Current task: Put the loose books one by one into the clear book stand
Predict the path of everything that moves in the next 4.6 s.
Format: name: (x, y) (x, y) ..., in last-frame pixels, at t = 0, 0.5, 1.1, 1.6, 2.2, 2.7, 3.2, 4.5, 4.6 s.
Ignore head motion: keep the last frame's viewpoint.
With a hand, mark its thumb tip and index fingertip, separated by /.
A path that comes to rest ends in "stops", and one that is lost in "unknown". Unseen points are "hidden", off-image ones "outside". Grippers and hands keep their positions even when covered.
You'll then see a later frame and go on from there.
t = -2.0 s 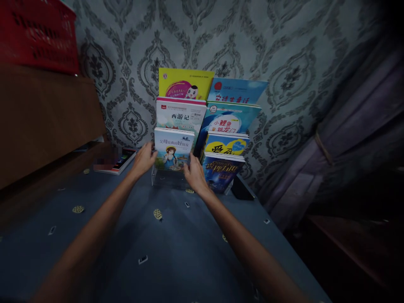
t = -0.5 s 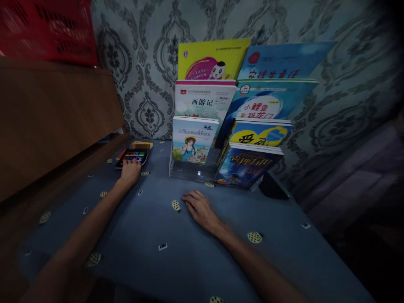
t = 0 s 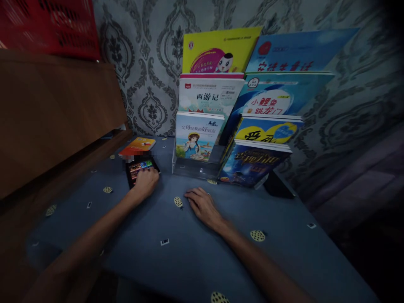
black and red paperback book: (141, 170) (146, 177) (175, 212) stops
thin blue booklet: hidden hidden (143, 170) (139, 158) (135, 146) (141, 151) stops
left hand: (155, 176)/(155, 176) (144, 165)/(139, 159) (163, 192)/(157, 187) unknown
right hand: (188, 198)/(181, 197) (188, 198)/(182, 197) (184, 202)/(181, 196) (183, 206)/(179, 197) (182, 206)/(179, 197) (182, 206)/(179, 197) (184, 206)/(179, 198) (182, 213)/(181, 196) (182, 213)/(182, 196)

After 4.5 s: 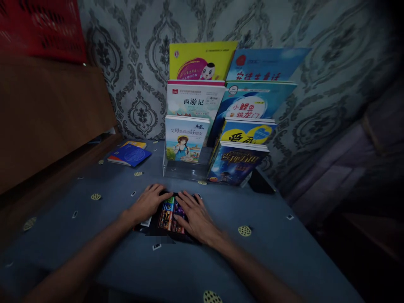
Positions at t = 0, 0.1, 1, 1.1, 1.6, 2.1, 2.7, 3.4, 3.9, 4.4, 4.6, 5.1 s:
black and red paperback book: (167, 215) (168, 215) (166, 212) (166, 214) (165, 214) (168, 212) (167, 221) (167, 224) (167, 223) (166, 222) (168, 221) (161, 215)
left hand: (160, 198)/(172, 194) (158, 199)/(172, 194) (149, 196)/(157, 191) (149, 196)/(157, 191) (150, 196)/(156, 191) (144, 210)/(148, 199) (148, 204)/(155, 199) (155, 207)/(157, 198) (156, 207)/(157, 198) (157, 215)/(157, 201) (162, 237)/(164, 215) (153, 231)/(158, 211)
right hand: (174, 215)/(173, 198) (174, 215)/(173, 197) (160, 226)/(161, 205) (161, 227)/(162, 206) (178, 216)/(179, 201) (178, 215)/(179, 201) (181, 244)/(183, 235) (165, 202)/(163, 191) (173, 244)/(174, 207) unknown

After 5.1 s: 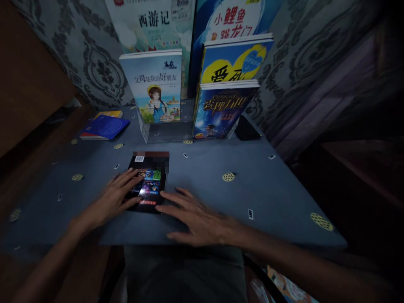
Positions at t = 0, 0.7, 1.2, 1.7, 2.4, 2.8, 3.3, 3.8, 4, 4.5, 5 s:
black and red paperback book: (146, 181) (143, 191) (142, 211) (155, 161) (152, 194) (151, 181) (152, 183) (158, 180) (158, 180) (154, 180) (149, 180)
left hand: (142, 196)/(145, 178) (163, 229)/(155, 192) (133, 240)/(157, 220) (161, 137)/(138, 144) (183, 157)/(174, 157) (171, 194)/(171, 174) (177, 184)/(171, 181) (179, 182)/(175, 178) (179, 182)/(176, 178) (179, 185)/(176, 178) (140, 191)/(138, 181)
right hand: (168, 235)/(156, 205) (162, 179)/(157, 169) (167, 220)/(159, 187) (173, 179)/(175, 184) (177, 171)/(179, 165) (179, 170)/(180, 167) (190, 169)/(183, 167) (191, 168)/(182, 167) (192, 168)/(183, 168) (184, 183)/(179, 180) (184, 169)/(178, 171)

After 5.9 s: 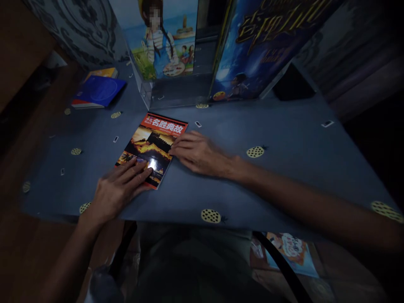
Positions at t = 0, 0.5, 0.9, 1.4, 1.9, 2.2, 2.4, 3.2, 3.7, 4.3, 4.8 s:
black and red paperback book: (151, 150) (152, 148) (152, 149) (153, 149) (152, 153) (153, 154) (153, 156) (160, 150) (159, 150) (160, 139) (167, 110)
left hand: (147, 184)/(153, 170) (145, 182)/(152, 170) (146, 185)/(152, 171) (143, 171)/(150, 163) (150, 137)/(149, 129) (153, 129)/(150, 121) (153, 124)/(150, 118) (149, 124)/(148, 118) (146, 118)/(147, 118) (134, 100)/(137, 97) (121, 83)/(138, 83)
right hand: (176, 155)/(169, 156) (167, 173)/(155, 174) (164, 192)/(152, 192) (161, 199)/(155, 199) (177, 142)/(172, 135) (176, 143)/(174, 131) (177, 141)/(176, 128) (179, 143)/(181, 122) (183, 143)/(183, 115) (183, 128)/(175, 129) (197, 115)/(191, 122)

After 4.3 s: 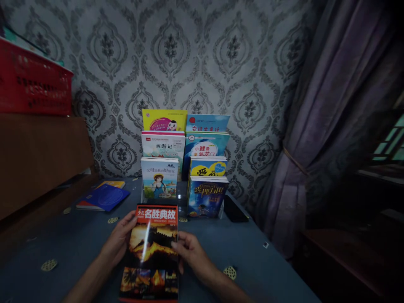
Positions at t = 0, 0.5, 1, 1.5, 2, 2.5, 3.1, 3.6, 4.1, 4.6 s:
black and red paperback book: (152, 251) (162, 228) (156, 210) (160, 174) (160, 180) (160, 184) (160, 190) (160, 193) stops
left hand: (142, 217)/(142, 212) (141, 210)/(146, 206) (139, 201)/(140, 201) (139, 171)/(140, 167) (141, 175)/(143, 172) (142, 179)/(145, 174) (143, 184)/(145, 182) stops
right hand: (171, 243)/(163, 242) (179, 235)/(175, 238) (175, 218)/(172, 220) (178, 181)/(174, 175) (173, 186)/(171, 181) (174, 190)/(170, 185) (175, 194)/(172, 191) (174, 198)/(174, 193) (173, 197)/(177, 189) (174, 195)/(176, 190)

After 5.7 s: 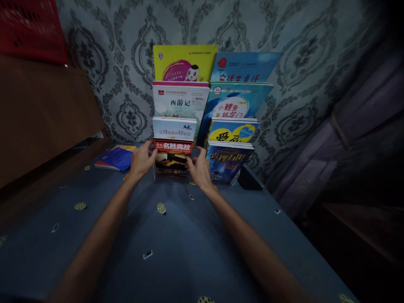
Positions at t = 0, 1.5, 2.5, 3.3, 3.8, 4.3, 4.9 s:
thin blue booklet: (117, 158) (117, 158) (117, 158) (117, 158) (117, 158) (122, 164) (138, 204)
left hand: (156, 149)/(156, 143) (157, 146)/(156, 140) (154, 154)/(155, 154) (130, 148)/(133, 146) (125, 169)/(124, 161) (128, 177)/(131, 176) (157, 230)/(156, 228)
right hand: (189, 158)/(194, 146) (189, 152)/(195, 138) (193, 149)/(191, 141) (192, 150)/(187, 146) (148, 212)/(146, 215) (148, 211)/(145, 212) (161, 202)/(154, 202)

